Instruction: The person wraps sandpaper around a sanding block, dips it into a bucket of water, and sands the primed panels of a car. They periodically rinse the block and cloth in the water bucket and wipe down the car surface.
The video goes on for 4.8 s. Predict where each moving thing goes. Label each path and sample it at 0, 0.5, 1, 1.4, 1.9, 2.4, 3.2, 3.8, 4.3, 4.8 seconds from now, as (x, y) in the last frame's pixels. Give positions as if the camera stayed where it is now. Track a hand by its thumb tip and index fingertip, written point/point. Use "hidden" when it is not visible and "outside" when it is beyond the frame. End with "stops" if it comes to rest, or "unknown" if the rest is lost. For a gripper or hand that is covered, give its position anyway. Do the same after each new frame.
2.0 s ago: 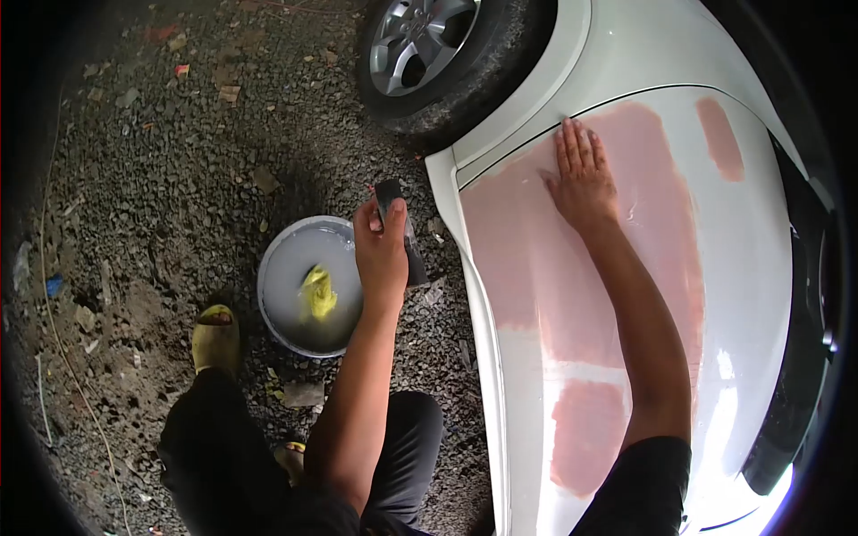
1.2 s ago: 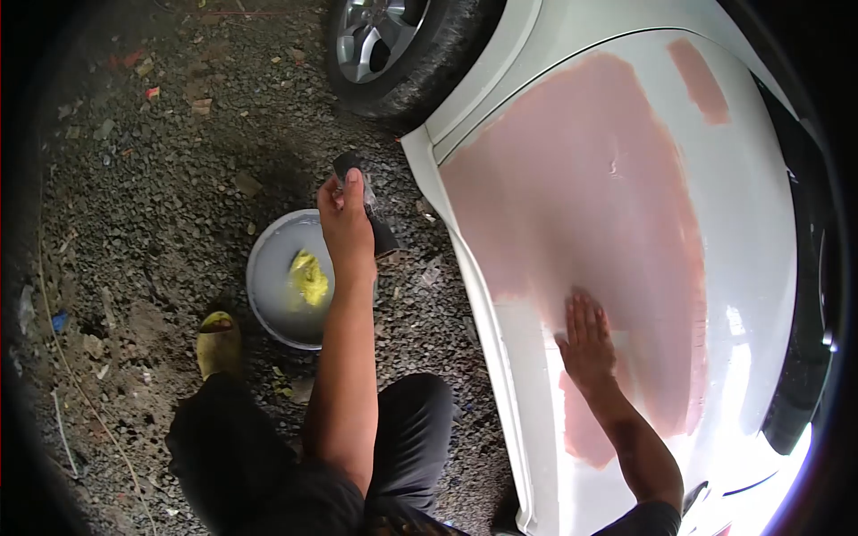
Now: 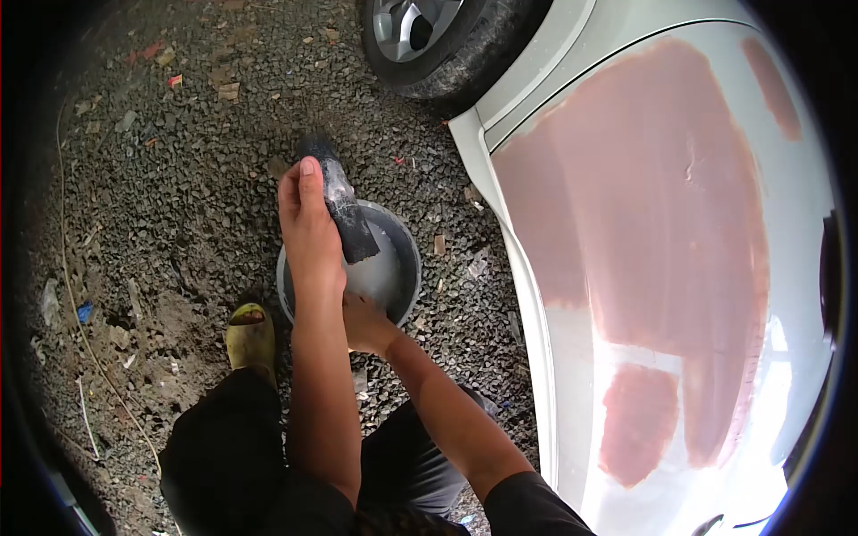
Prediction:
black sandpaper-wrapped sanding block: (341, 201) (434, 157) (538, 211) (561, 252) (551, 177) (543, 143) (569, 253) (511, 171) (522, 219) (546, 269)
yellow cloth with black edging: (363, 308) (392, 347) (809, 207) (803, 217) stops
left hand: (301, 160)/(318, 165) (431, 112)/(426, 124) (538, 180)/(528, 182) (574, 246)/(545, 227) (563, 175)/(534, 165) (552, 140)/(528, 128) (578, 242)/(553, 221) (526, 182)/(508, 175) (533, 218)/(521, 210) (556, 265)/(540, 251)
right hand: (328, 335)/(333, 323) (364, 333)/(358, 314) unknown

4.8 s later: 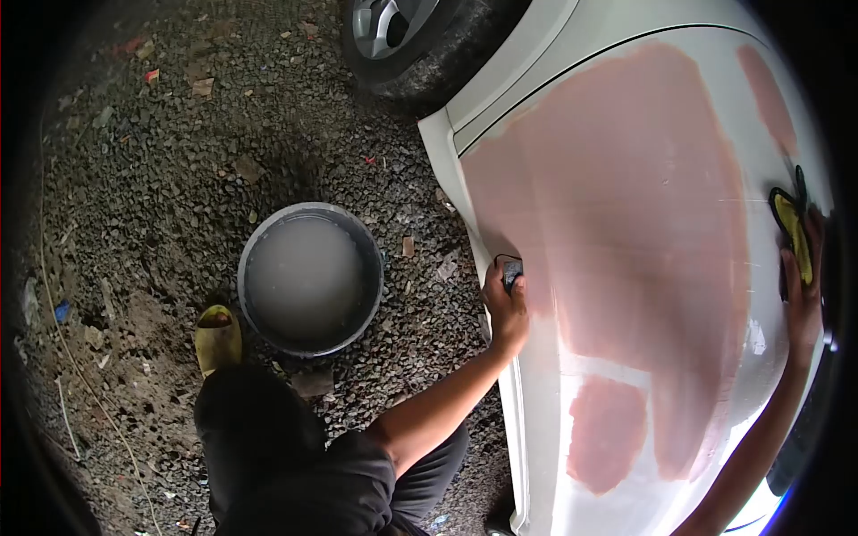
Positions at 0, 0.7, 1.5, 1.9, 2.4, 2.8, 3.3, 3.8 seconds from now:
black sandpaper-wrapped sanding block: (512, 277) (486, 172) (497, 165) (506, 168) (507, 158) (503, 157) (497, 206) (488, 234)
left hand: (522, 274)/(506, 258) (495, 168)/(474, 163) (512, 166)/(481, 154) (522, 167)/(487, 151) (526, 169)/(497, 150) (517, 163)/(491, 150) (508, 201)/(486, 193) (498, 226)/(481, 216)

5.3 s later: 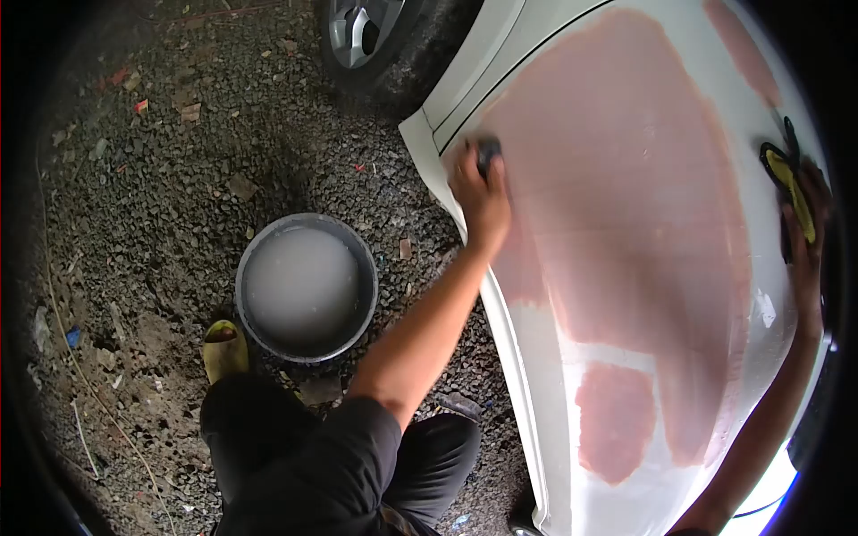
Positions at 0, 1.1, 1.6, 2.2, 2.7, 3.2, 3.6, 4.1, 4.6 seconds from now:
black sandpaper-wrapped sanding block: (489, 159) (479, 168) (437, 235) (384, 210) (310, 185) (369, 237) (403, 287) (417, 312) (401, 296)
yellow cloth with black edging: (788, 190) (791, 190) (660, 207) (560, 246) (322, 305) (314, 315) (314, 315) (298, 323) (309, 332)
left hand: (500, 163)/(474, 145) (489, 165)/(466, 154) (439, 230)/(431, 228) (364, 184)/(362, 185) (322, 175)/(293, 164) (376, 230)/(338, 221) (353, 249)/(336, 246) (327, 316)/(322, 310) (356, 349)/(341, 316)
right hand: (801, 203)/(803, 169) (799, 206)/(802, 171) (641, 234)/(628, 201) (521, 263)/(512, 252) (305, 324)/(300, 295) (364, 268)/(391, 227) (380, 300)/(415, 270) (438, 293)/(408, 288) (426, 272)/(393, 273)

